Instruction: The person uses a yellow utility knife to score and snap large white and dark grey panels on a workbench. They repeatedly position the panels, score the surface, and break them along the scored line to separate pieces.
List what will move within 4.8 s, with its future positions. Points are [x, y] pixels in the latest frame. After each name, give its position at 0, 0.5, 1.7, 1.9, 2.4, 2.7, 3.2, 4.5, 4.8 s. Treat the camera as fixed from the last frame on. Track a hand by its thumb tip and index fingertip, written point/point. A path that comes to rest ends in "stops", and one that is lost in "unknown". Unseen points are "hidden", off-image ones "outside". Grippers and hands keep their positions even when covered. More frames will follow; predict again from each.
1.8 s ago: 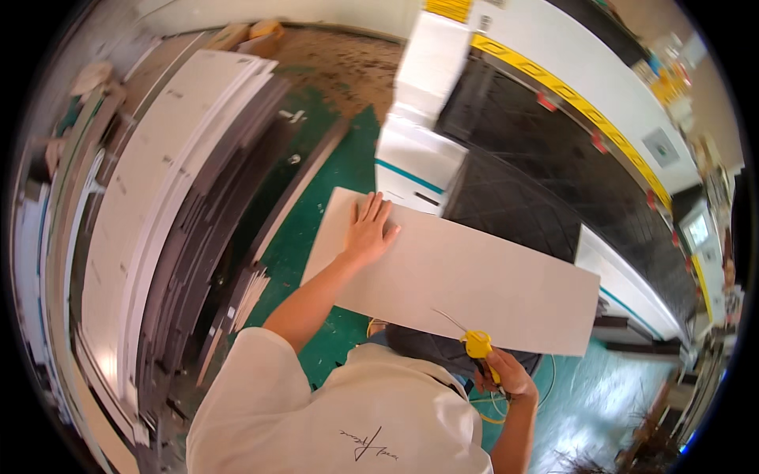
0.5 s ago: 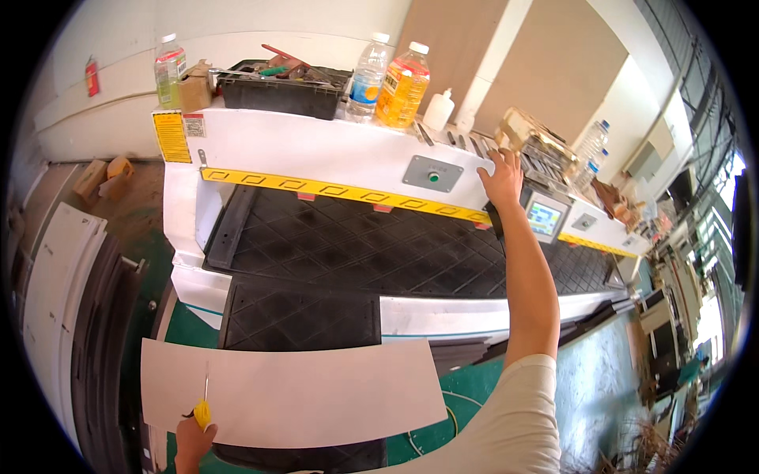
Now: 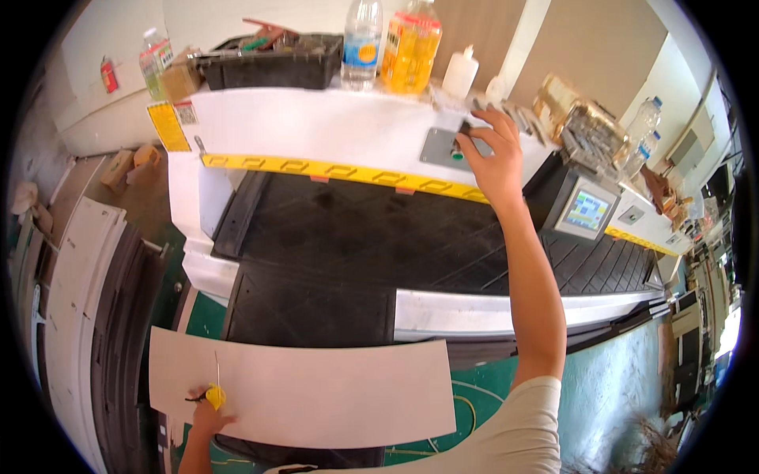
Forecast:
white rectangular panel: [302, 396] [302, 396] [269, 394] [254, 382] stops
yellow air blow gun with hose: [215, 397] [206, 394] [161, 420] [154, 422] [166, 412] [168, 414] [160, 425] outside outside
small metal blade: [464, 129] [390, 335] [434, 331] [359, 339] [149, 329] [160, 324] [158, 417] [246, 444] [359, 447]
left hand: [235, 424]/[211, 394] [233, 423]/[203, 390] [176, 426]/[162, 420] [164, 420]/[162, 420] [171, 415]/[175, 416] [171, 415]/[178, 419] [167, 425]/[173, 424] outside outside
right hand: [462, 138]/[465, 125] [398, 337]/[390, 337] [434, 333]/[438, 333] [357, 341]/[360, 337] [157, 327]/[161, 326] [166, 326]/[166, 324] [162, 412]/[163, 412] [250, 429]/[245, 437] [370, 433]/[357, 443]

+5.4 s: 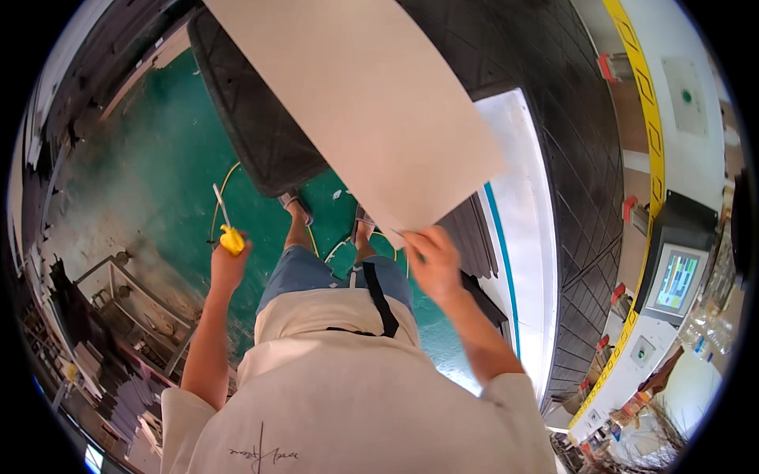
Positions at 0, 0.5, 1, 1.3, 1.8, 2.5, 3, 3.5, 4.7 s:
white rectangular panel: [356, 89] [357, 82] [358, 82] [354, 67] [354, 67] [354, 67] [354, 67] [354, 64] [352, 56]
yellow air blow gun with hose: [232, 241] [318, 166] [333, 163] [349, 180] [244, 184] [276, 206] [273, 135] [322, 51] [317, 53]
small metal blade: [398, 233] [497, 153] [365, 273] [406, 283] [416, 279] [413, 288] [395, 256] [394, 251] [419, 249]
left hand: [248, 244]/[241, 237] [346, 185]/[323, 191] [355, 182]/[329, 189] [352, 199]/[332, 197] [255, 215]/[240, 204] [271, 225]/[252, 202] [267, 156]/[253, 131] [304, 83]/[312, 51] [310, 70]/[311, 49]
right hand: [407, 245]/[403, 240] [503, 162]/[503, 158] [378, 277]/[376, 270] [414, 272]/[419, 253] [416, 286]/[412, 277] [420, 289]/[415, 277] [396, 261]/[397, 257] [386, 254]/[389, 252] [414, 259]/[419, 254]

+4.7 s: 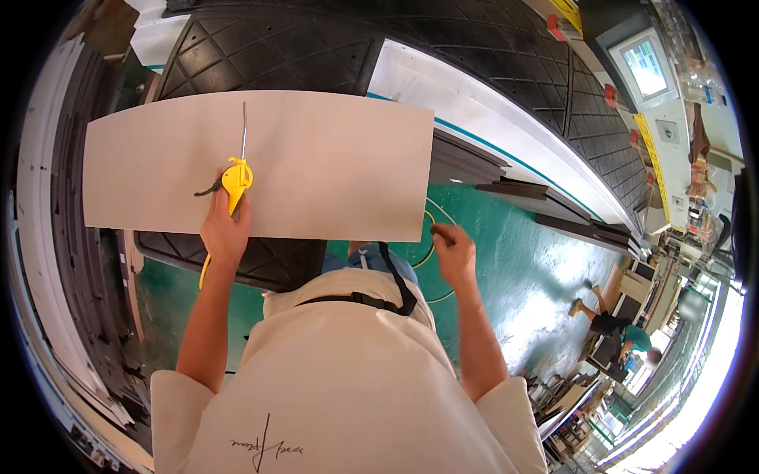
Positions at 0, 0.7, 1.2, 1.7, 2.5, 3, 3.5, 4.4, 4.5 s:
white rectangular panel: [259, 164] [234, 162] [227, 169] [227, 169] [233, 159] [177, 175] [191, 199] [423, 359] [429, 363]
yellow air blow gun with hose: [236, 181] [244, 186] [255, 319] [283, 215] [425, 276] [445, 259] [499, 200] [433, 377] [430, 379]
left hand: [246, 196]/[229, 183] [246, 209]/[235, 202] [270, 304]/[267, 310] [298, 235]/[313, 234] [129, 217]/[133, 190] [50, 221]/[56, 197] [44, 233]/[35, 210] outside/[480, 430] [491, 464]/[528, 419]
right hand: [436, 234]/[436, 226] [475, 161]/[479, 156] unknown

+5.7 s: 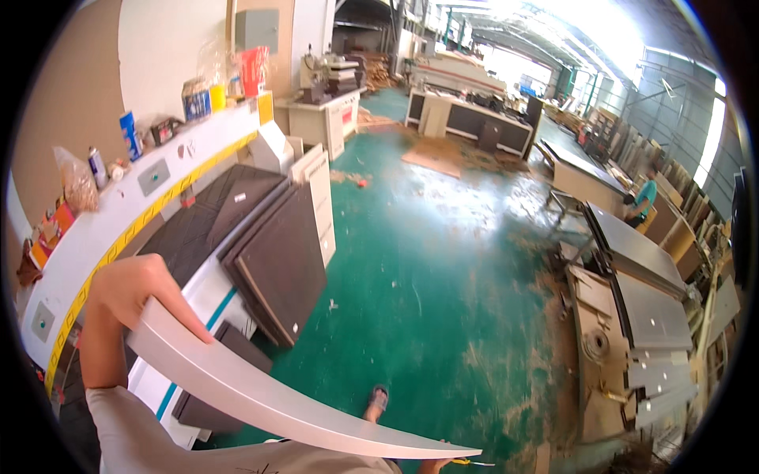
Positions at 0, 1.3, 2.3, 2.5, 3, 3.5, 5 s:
white rectangular panel: [291, 415] [384, 144] [356, 107] [351, 107] [345, 108] [340, 106] hidden
yellow air blow gun with hose: [459, 461] hidden hidden hidden hidden [348, 120] [328, 159]
left hand: [180, 353]/[209, 341] [389, 139]/[390, 136] [362, 103]/[361, 101] [358, 103]/[357, 102] [350, 102]/[348, 102] [343, 98]/[340, 97] [381, 158]/[381, 163]
right hand: [458, 442]/[448, 440] [394, 165]/[389, 167] [370, 122]/[366, 123] [362, 121]/[359, 122] [350, 121]/[347, 122] [344, 121]/[340, 124] [335, 161]/[334, 162]

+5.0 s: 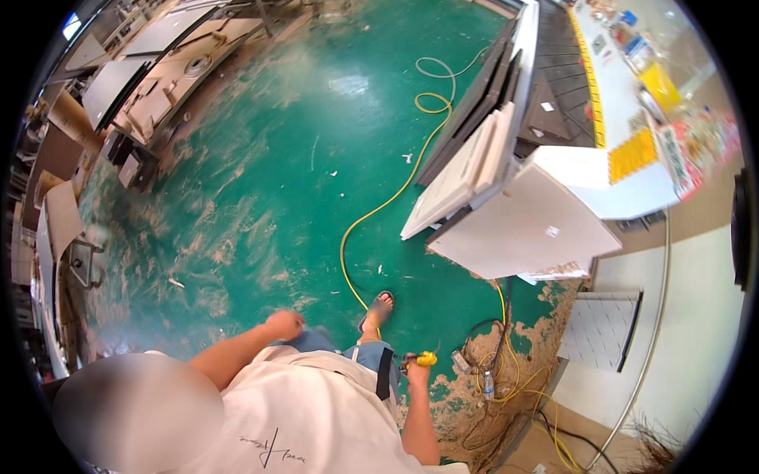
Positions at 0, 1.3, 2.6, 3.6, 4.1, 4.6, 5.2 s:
yellow air blow gun with hose: [425, 359] [337, 207] [422, 45] outside outside outside outside
left hand: [299, 330]/[302, 325] [307, 208]/[314, 208] [300, 65]/[298, 69] [369, 1]/[369, 4] outside outside outside
right hand: [407, 355]/[408, 356] [328, 202]/[317, 207] [412, 43]/[404, 42] outside/[429, 3] outside outside outside

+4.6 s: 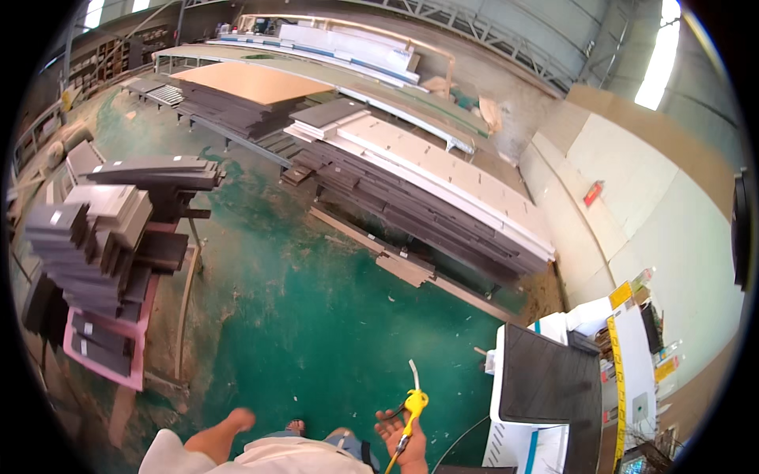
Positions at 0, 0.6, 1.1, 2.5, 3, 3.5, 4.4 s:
yellow air blow gun with hose: [414, 405] [435, 233] [413, 186] [343, 147] [325, 161] [352, 211] [404, 401]
dark grey panel with white sticker: [328, 113] [328, 113] [328, 113] [329, 117] [330, 126] [334, 159] [468, 279]
left hand: [253, 424]/[251, 426] [294, 311]/[295, 314] [321, 235]/[319, 238] [296, 127]/[291, 128] [306, 150]/[300, 157] [312, 150]/[314, 157] [450, 239]/[455, 245]
right hand: [420, 418]/[404, 408] [441, 239]/[425, 241] [422, 186]/[411, 196] [339, 145]/[339, 149] [319, 160]/[319, 162] [348, 204]/[349, 211] [413, 392]/[403, 395]

